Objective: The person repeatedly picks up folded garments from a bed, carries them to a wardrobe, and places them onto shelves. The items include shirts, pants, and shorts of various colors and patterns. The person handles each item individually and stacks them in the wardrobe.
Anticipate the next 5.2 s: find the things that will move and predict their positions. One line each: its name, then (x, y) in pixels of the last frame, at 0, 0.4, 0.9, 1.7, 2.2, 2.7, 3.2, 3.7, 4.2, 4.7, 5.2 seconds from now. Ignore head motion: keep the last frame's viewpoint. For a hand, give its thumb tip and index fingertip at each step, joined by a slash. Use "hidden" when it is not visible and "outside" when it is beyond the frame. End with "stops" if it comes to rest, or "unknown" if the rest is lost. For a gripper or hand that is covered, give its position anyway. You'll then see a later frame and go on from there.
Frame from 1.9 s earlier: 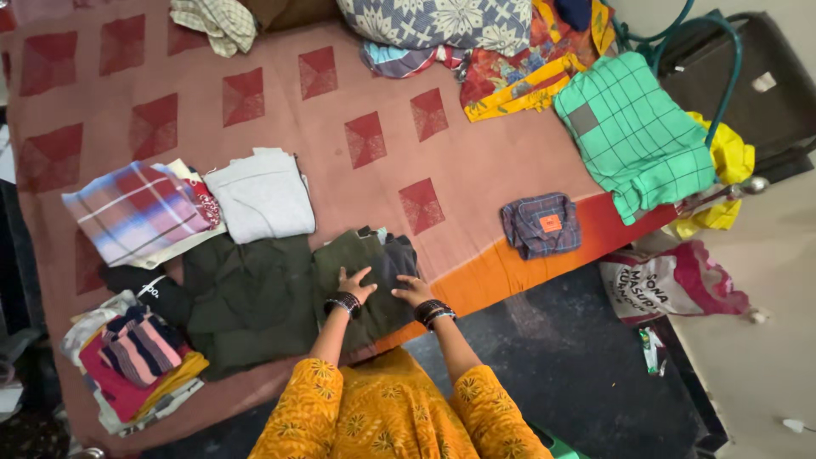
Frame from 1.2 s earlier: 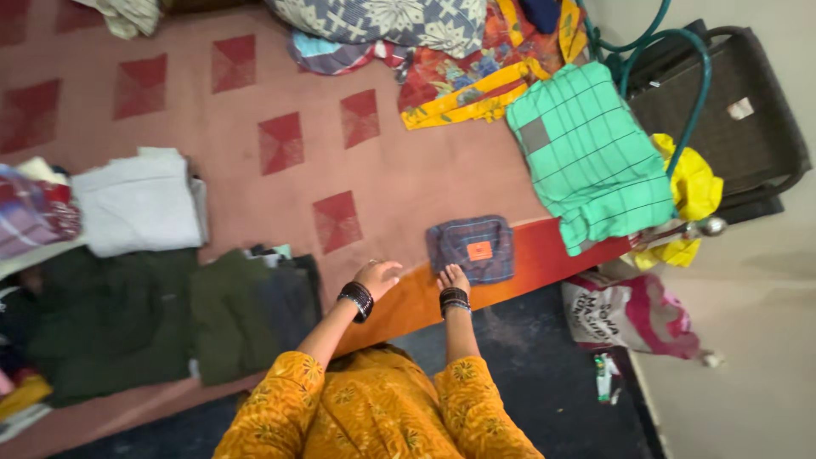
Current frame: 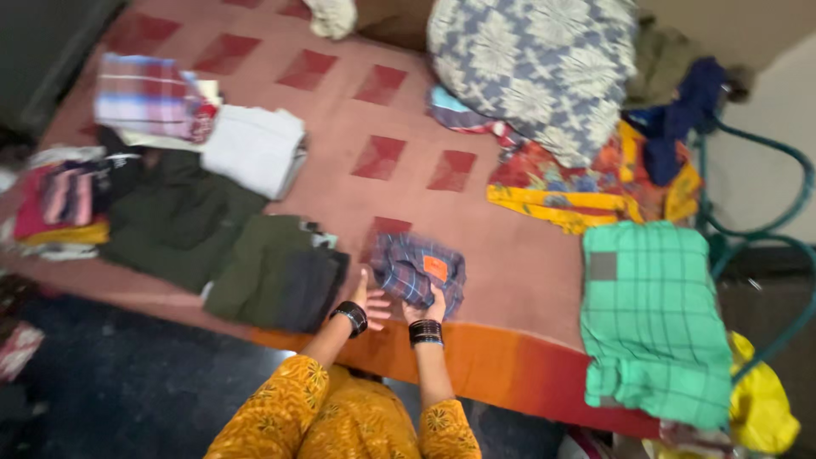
folded dark plaid shirt with orange label: (418, 273) (298, 281) (145, 314) outside outside outside outside hidden hidden hidden outside
left hand: (364, 263)/(383, 290) (244, 290)/(264, 275) (104, 346)/(121, 327) outside outside outside outside outside outside outside outside
right hand: (433, 283)/(427, 274) (317, 294)/(316, 283) (235, 254)/(208, 258) outside outside outside outside outside outside outside outside

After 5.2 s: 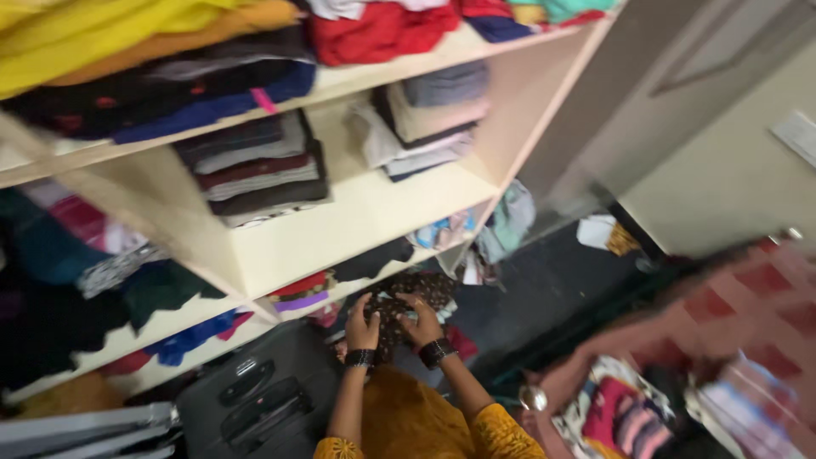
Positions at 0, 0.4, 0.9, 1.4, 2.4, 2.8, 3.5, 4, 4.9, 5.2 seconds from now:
left hand: (377, 312)/(370, 292) (469, 343)/(472, 328) (593, 435)/(603, 423) outside outside outside outside (678, 431)/(706, 441) outside/(589, 437) outside/(488, 408)
right hand: (400, 315)/(400, 293) (500, 351)/(503, 335) outside/(646, 450) outside outside outside outside outside (610, 441)/(578, 420) (586, 428)/(555, 410)

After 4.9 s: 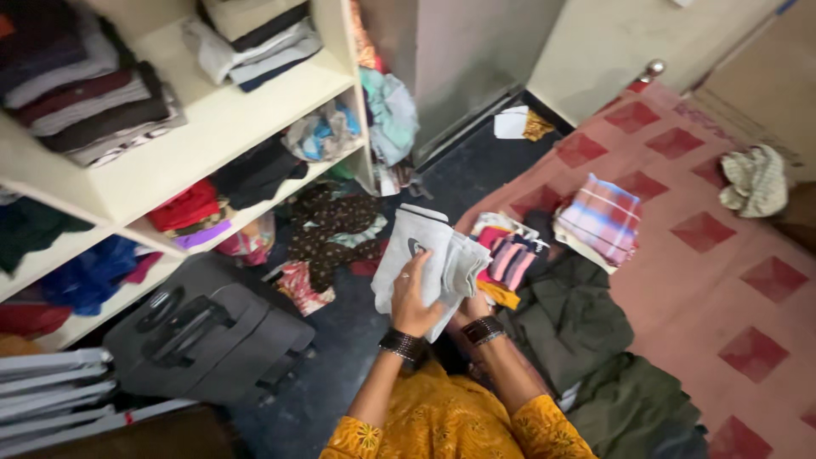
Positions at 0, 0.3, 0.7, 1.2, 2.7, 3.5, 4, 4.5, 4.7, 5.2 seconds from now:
folded light grey shorts: (427, 268) (400, 270) (355, 234) (301, 170) (120, 147) (100, 152) (112, 159) (115, 148) stops
left hand: (438, 298)/(428, 252) (358, 296)/(347, 250) (350, 263)/(342, 227) (340, 197)/(312, 149) (78, 159)/(45, 166) (113, 190)/(50, 139) (119, 194)/(63, 145) (212, 171)/(185, 126) (289, 188)/(283, 145) (418, 283)/(435, 249)
right hand: (469, 266)/(447, 259) (444, 257)/(421, 249) (396, 223)/(378, 226) (348, 187)/(335, 187) (150, 176)/(83, 135) (111, 182)/(53, 135) (135, 170)/(73, 139) (224, 160)/(212, 128) (292, 179)/(292, 155) (441, 272)/(456, 261)

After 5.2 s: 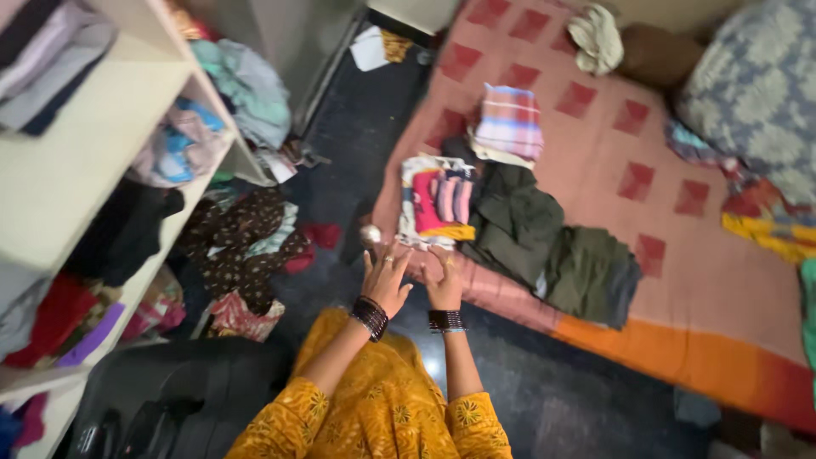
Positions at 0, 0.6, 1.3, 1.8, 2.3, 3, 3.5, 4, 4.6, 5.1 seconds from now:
stack of folded olive and dark shorts: (590, 274) (590, 274) (590, 274) (569, 245) (562, 241) (562, 245) (559, 241) (553, 241) (560, 239) (558, 237)
left hand: (409, 286)/(409, 248) (497, 292)/(504, 261) (532, 276)/(525, 254) (519, 265)/(496, 239) (534, 276)/(531, 251) (552, 279)/(530, 261) (554, 294)/(529, 261) (520, 257)/(503, 253) (551, 269)/(521, 255) (529, 257)/(514, 251)
right hand: (424, 264)/(432, 247) (517, 278)/(530, 266) (565, 281)/(588, 274) (555, 275)/(577, 271) (548, 275)/(562, 271) (550, 274)/(576, 271) (554, 263)/(559, 266) (558, 269)/(569, 262) (539, 279)/(540, 263) (565, 274)/(577, 265)

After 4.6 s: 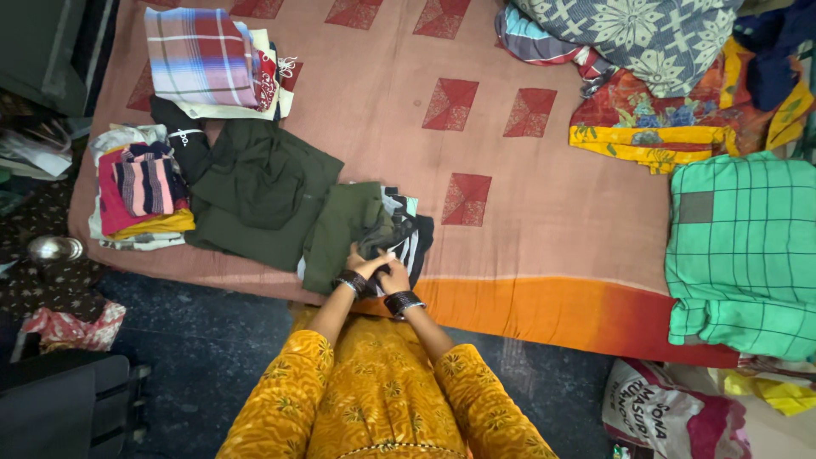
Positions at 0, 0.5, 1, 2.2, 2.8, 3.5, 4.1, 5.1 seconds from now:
stack of folded olive and dark shorts: (358, 237) (355, 235) (356, 238) (350, 233) (344, 241) (311, 289) (204, 373) outside
left hand: (390, 254)/(362, 240) (367, 242)/(357, 234) (364, 244)/(355, 236) (382, 257)/(358, 243) (358, 253)/(350, 247) (329, 287)/(307, 264) (147, 356)/(198, 321) outside
right hand: (378, 269)/(378, 248) (405, 257)/(417, 242) (393, 262)/(422, 235) (383, 248)/(376, 240) (391, 241)/(387, 237) (373, 263)/(357, 262) (294, 298)/(280, 300) outside

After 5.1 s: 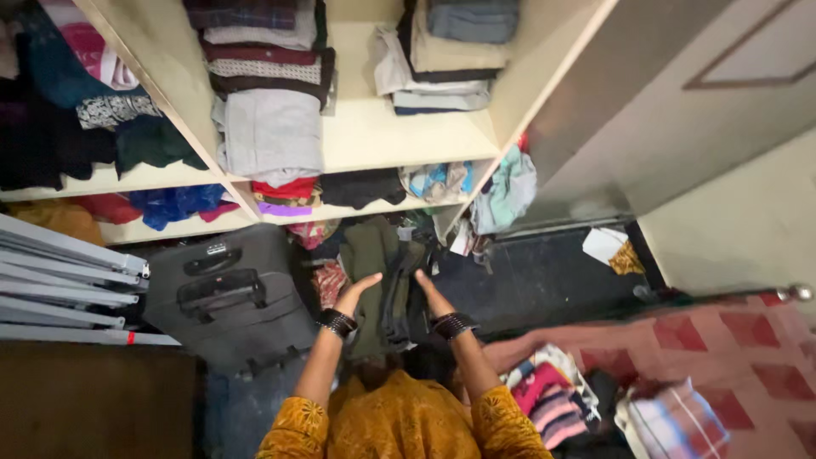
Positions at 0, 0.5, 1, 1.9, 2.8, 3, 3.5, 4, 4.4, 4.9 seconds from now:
stack of folded olive and dark shorts: (385, 283) (371, 170) (367, 93) hidden (353, 50) (353, 50) (353, 50) (353, 50) hidden hidden
left hand: (376, 277)/(380, 274) (367, 194)/(355, 173) (360, 73)/(349, 52) (355, 95)/(353, 74) (393, 186)/(392, 157) (421, 227)/(429, 202) (466, 325)/(478, 307) (472, 423)/(488, 404) outside outside
right hand: (420, 272)/(407, 278) (374, 196)/(387, 175) (392, 88)/(400, 82) (393, 118)/(400, 104) (420, 191)/(428, 167) (437, 225)/(441, 209) (479, 330)/(482, 316) (482, 429)/(494, 418) outside outside

